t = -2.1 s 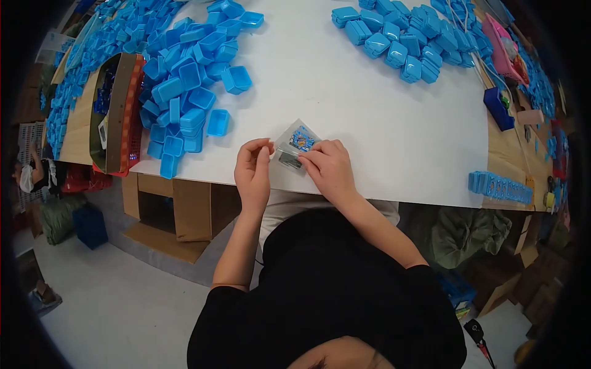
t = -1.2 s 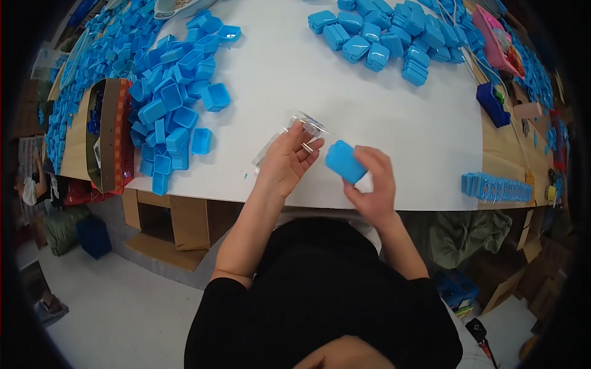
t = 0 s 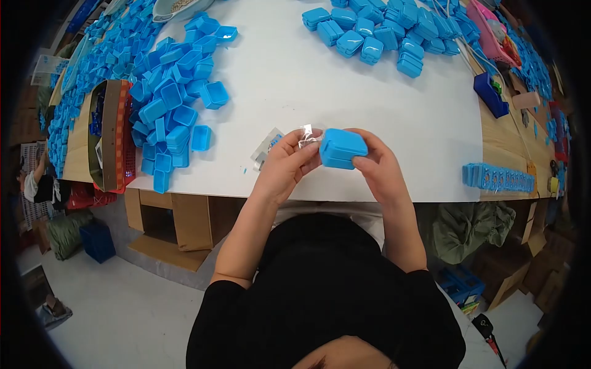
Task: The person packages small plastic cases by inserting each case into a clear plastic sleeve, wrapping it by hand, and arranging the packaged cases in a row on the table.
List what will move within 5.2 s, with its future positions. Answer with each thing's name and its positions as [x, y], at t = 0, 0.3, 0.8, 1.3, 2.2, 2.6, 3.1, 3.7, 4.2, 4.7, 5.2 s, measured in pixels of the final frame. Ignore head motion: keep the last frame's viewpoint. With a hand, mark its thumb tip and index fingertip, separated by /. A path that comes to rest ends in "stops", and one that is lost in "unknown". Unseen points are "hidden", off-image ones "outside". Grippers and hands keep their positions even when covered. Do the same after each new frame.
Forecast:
small blue plastic case: [343, 149] [340, 173] [344, 157] [347, 156] [356, 161] [352, 155] [534, 187] stops
clear printed plastic sleeve: [309, 138] [312, 130] [325, 128] [326, 130] [354, 160] [351, 156] [533, 187] stops
left hand: [313, 138]/[317, 131] [304, 128]/[307, 125] [328, 144]/[318, 126] [337, 152]/[326, 125] [358, 175]/[347, 125] [352, 159]/[349, 131] [378, 171]/[375, 145] [380, 173]/[386, 153] [374, 179]/[381, 162] [246, 143]/[243, 130] outside
right hand: [355, 159]/[352, 126] [352, 188]/[357, 153] [346, 174]/[356, 152] [352, 172]/[360, 158] [363, 183]/[371, 144] [364, 182]/[375, 143] [529, 190]/[538, 194] [536, 188]/[542, 189] [515, 164]/[520, 157] [355, 112]/[358, 96] [467, 20]/[460, 20]

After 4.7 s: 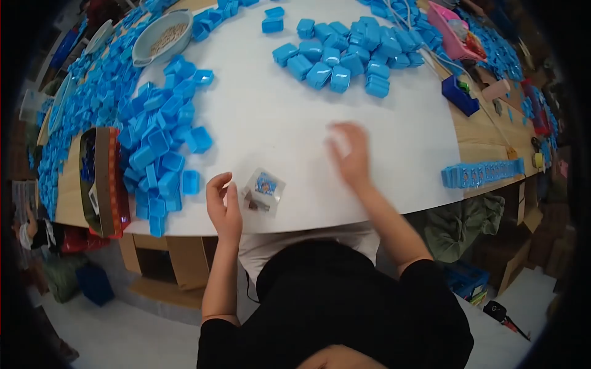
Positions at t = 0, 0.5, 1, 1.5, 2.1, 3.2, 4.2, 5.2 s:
small blue plastic case: [340, 78] [340, 78] [344, 97] [339, 152] stops
clear printed plastic sleeve: hidden hidden hidden hidden hidden [264, 189] [262, 188] [283, 192]
small blue plastic case: [378, 71] [378, 71] [378, 93] [379, 145] stops
small blue plastic case: [377, 87] [377, 87] [377, 112] [384, 164] stops
small blue plastic case: [318, 76] [318, 76] [312, 89] [295, 122] stops
small blue plastic case: hidden [332, 53] [332, 70] [318, 111] stops
left hand: [234, 185]/[230, 173] [296, 33]/[290, 22] [321, 41]/[315, 30] [276, 26]/[281, 12] [324, 57]/[323, 45] [252, 213]/[246, 202] [231, 209]/[227, 199] [275, 201]/[274, 189]
right hand: [330, 142]/[331, 127] [428, 28]/[421, 29] [378, 31]/[373, 27] [396, 47]/[391, 49] [325, 53]/[326, 45] [268, 208]/[268, 206] [267, 211]/[263, 203] [296, 201]/[294, 187]

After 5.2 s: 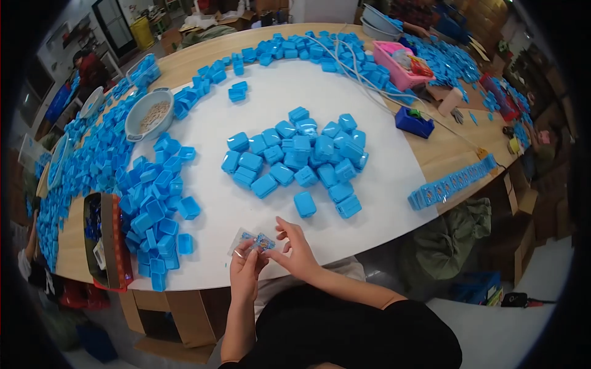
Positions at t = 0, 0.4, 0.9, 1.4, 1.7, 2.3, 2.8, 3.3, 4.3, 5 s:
small blue plastic case: [305, 204] [305, 204] [306, 212] [312, 219] [282, 245] [290, 234] [280, 240] [288, 233] [294, 235] [296, 233]
clear printed plastic sleeve: [260, 243] [252, 246] [255, 234] [253, 228] [257, 219] [262, 214] [253, 214] [260, 212] [273, 218] [276, 228]
left hand: [254, 251]/[253, 241] [254, 251]/[253, 245] [248, 242]/[249, 237] [244, 227]/[249, 223] [251, 220]/[254, 216] [263, 224]/[255, 213] [252, 221]/[255, 220] [252, 221]/[250, 216] [280, 234]/[273, 218] [290, 240]/[269, 210]
right hand: [270, 248]/[266, 237] [300, 224]/[310, 202] [305, 225]/[312, 202] [312, 238]/[317, 214] [291, 257]/[284, 236] [295, 250]/[292, 228] [291, 257]/[284, 234] [297, 252]/[295, 224] [297, 247]/[297, 230] [300, 248]/[303, 222]

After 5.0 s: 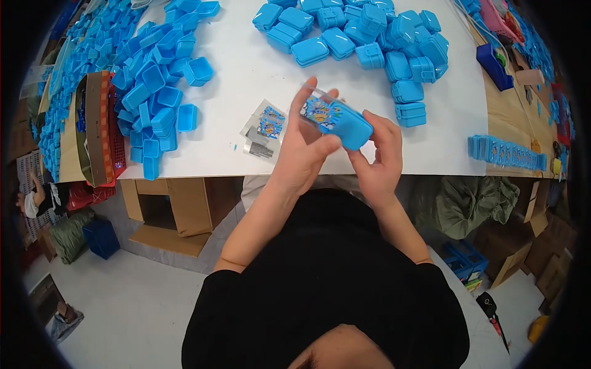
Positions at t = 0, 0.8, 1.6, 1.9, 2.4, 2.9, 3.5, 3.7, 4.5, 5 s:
small blue plastic case: [347, 125] [363, 118] [379, 132] [393, 125] [399, 122] [387, 121] [542, 171] [540, 167] [539, 165] [543, 163]
clear printed plastic sleeve: [322, 111] [365, 118] [381, 134] [394, 128] [399, 122] [386, 120] [542, 171] [540, 167] [539, 165] [543, 163]
left hand: [344, 135]/[315, 82] [366, 125]/[356, 93] [376, 121]/[370, 105] [392, 115]/[389, 104] [411, 125]/[401, 100] [392, 121]/[380, 96] [375, 158]/[380, 129] [380, 158]/[386, 131] [384, 160]/[392, 139] [361, 157]/[365, 139]
right hand: [346, 149]/[363, 113] [383, 147]/[400, 123] [377, 157]/[404, 121] [406, 164]/[438, 131] [405, 150]/[427, 134] [399, 156]/[427, 131] [542, 174]/[550, 178] [538, 168]/[545, 171] [534, 177]/[539, 180] [465, 149]/[472, 140]

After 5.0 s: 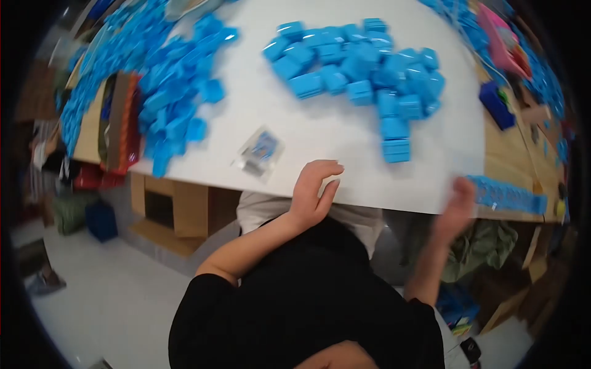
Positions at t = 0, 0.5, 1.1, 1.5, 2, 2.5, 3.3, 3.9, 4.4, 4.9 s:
small blue plastic case: [410, 107] [410, 107] [409, 104] [325, 162] [320, 161] [325, 157] [333, 152] [346, 163] [406, 164] [542, 204]
clear printed plastic sleeve: [261, 150] [254, 150] [297, 124] [300, 128] [296, 133] [302, 133] [319, 142] [346, 162] [409, 166] [542, 204]
left hand: [336, 185]/[340, 169] [217, 170]/[214, 161] [297, 134]/[296, 126] [296, 133]/[306, 130] [305, 147]/[307, 124] [316, 156]/[306, 123] [326, 162]/[311, 114] [343, 175]/[344, 134] [367, 179]/[360, 141] [355, 180]/[366, 164]
right hand: [448, 187]/[456, 178] [270, 166]/[269, 162] [412, 112]/[424, 102] [330, 180]/[333, 147] [318, 178]/[320, 163] [315, 180]/[336, 153] [329, 177]/[349, 147] [357, 187]/[362, 156] [400, 186]/[426, 164] [535, 209]/[543, 207]

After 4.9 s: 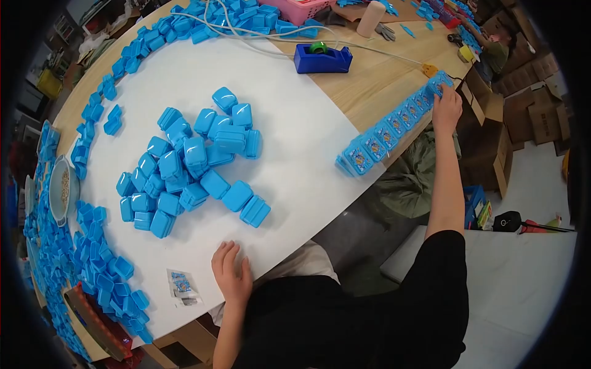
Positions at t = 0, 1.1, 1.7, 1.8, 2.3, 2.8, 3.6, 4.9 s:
small blue plastic case: [237, 196] [237, 196] [235, 197] [237, 194] [212, 270] [210, 267] [214, 262] [215, 262]
clear printed plastic sleeve: [183, 286] [182, 285] [170, 262] [171, 260] [178, 258] [182, 262] [184, 255] [200, 266]
left hand: [245, 261]/[238, 247] [171, 317]/[164, 311] [171, 279]/[167, 267] [166, 274]/[164, 264] [168, 268]/[173, 258] [166, 276]/[174, 265] [191, 280]/[181, 262] [207, 287]/[175, 254]
right hand: [437, 96]/[444, 85] [189, 295]/[186, 294] [235, 210]/[226, 180] [231, 213]/[224, 185] [215, 290]/[195, 271] [220, 285]/[191, 288] [214, 282]/[201, 287] [218, 282]/[207, 264]

